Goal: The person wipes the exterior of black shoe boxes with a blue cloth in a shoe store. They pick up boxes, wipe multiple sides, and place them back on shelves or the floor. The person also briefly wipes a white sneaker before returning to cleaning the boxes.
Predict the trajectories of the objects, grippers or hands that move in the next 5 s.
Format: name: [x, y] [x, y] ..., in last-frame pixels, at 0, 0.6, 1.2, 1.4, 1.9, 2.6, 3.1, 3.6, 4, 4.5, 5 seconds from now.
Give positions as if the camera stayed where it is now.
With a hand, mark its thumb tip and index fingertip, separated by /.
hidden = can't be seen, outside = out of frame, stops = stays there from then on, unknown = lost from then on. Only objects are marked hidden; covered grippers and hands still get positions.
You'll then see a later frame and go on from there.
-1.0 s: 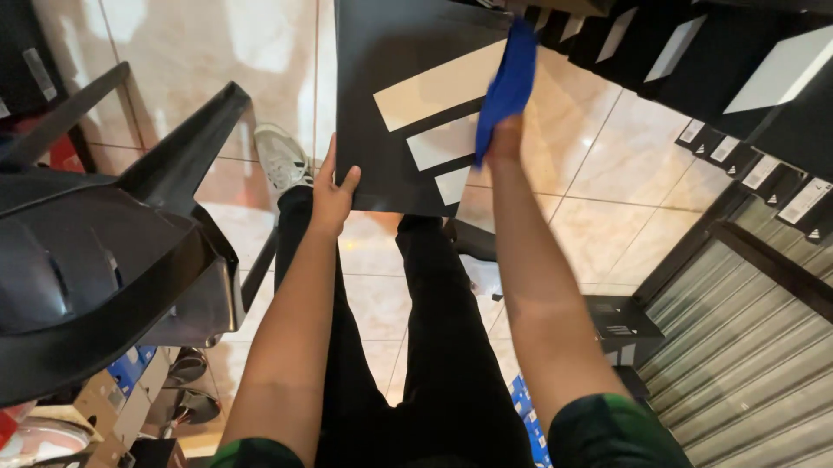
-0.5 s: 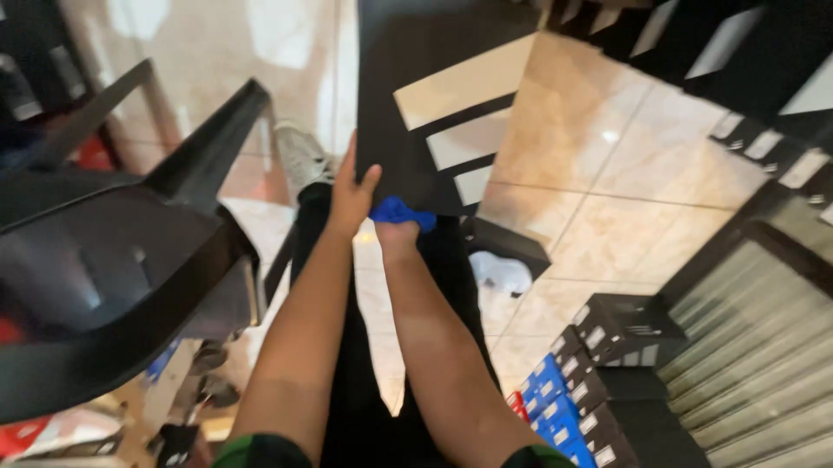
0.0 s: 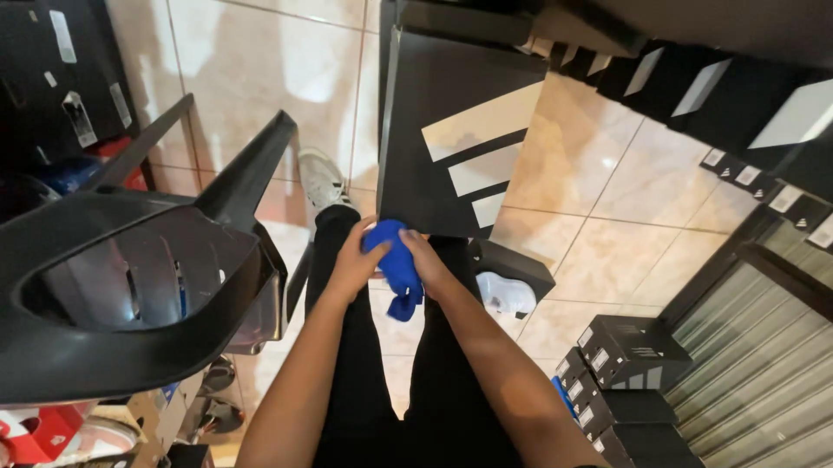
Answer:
black shoe box with three white stripes: [456, 137] [457, 131] [457, 142] [442, 145] [443, 133] [383, 118] [364, 112] [389, 121] [449, 121] [456, 146] [544, 416]
blue cloth: [394, 264] [383, 105] [372, 233] [450, 237] [411, 208] [335, 182] [347, 178] [371, 224] [540, 258] [483, 243] [466, 457]
left hand: [395, 241]/[377, 214] [379, 77]/[375, 56] [362, 216]/[356, 194] [426, 226]/[420, 203] [367, 185]/[372, 147] [345, 249]/[275, 160] [323, 254]/[275, 181] [346, 249]/[288, 171] [403, 157]/[349, 120] [417, 166]/[386, 129] [485, 379]/[462, 290]
right hand: [403, 223]/[395, 227] [447, 182]/[520, 140] [474, 195]/[515, 162] [427, 312]/[447, 250] [431, 249]/[417, 193] [336, 152]/[352, 135] [334, 179]/[351, 127] [374, 242]/[367, 208] [505, 229]/[522, 238] [474, 219]/[480, 190] [496, 428]/[499, 390]

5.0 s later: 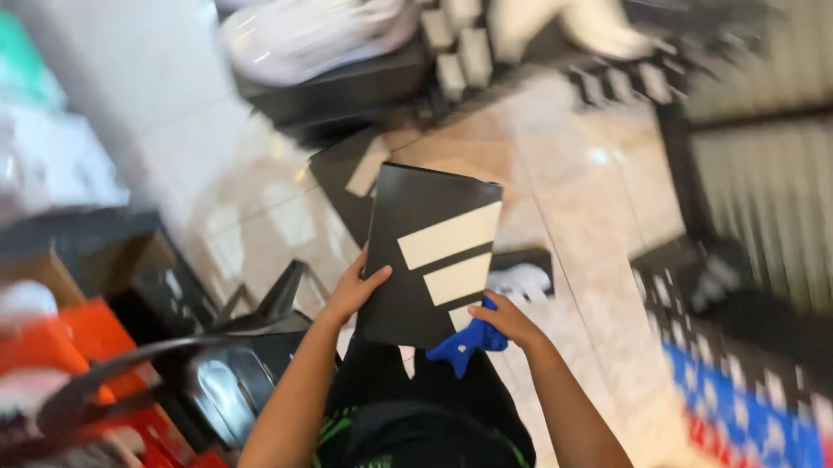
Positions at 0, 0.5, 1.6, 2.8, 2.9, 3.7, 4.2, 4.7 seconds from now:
black shoe box with three white stripes: [429, 257] [557, 331] [737, 329] [712, 253] stops
blue cloth: [469, 342] [539, 433] [697, 388] [688, 288] [706, 284] [730, 312] [787, 347] [722, 446]
left hand: [396, 264]/[373, 240] [550, 324]/[522, 282] [761, 326]/[727, 297] [698, 241]/[682, 227] [701, 241]/[686, 227] [738, 305]/[728, 303] [812, 354]/[804, 342] outside/[719, 438]
right hand: [462, 306]/[466, 292] [570, 409]/[567, 382] [714, 376]/[705, 364] [720, 280]/[683, 292] [734, 277]/[697, 276] [728, 315]/[720, 308] [768, 365]/[762, 330] [717, 448]/[696, 414]

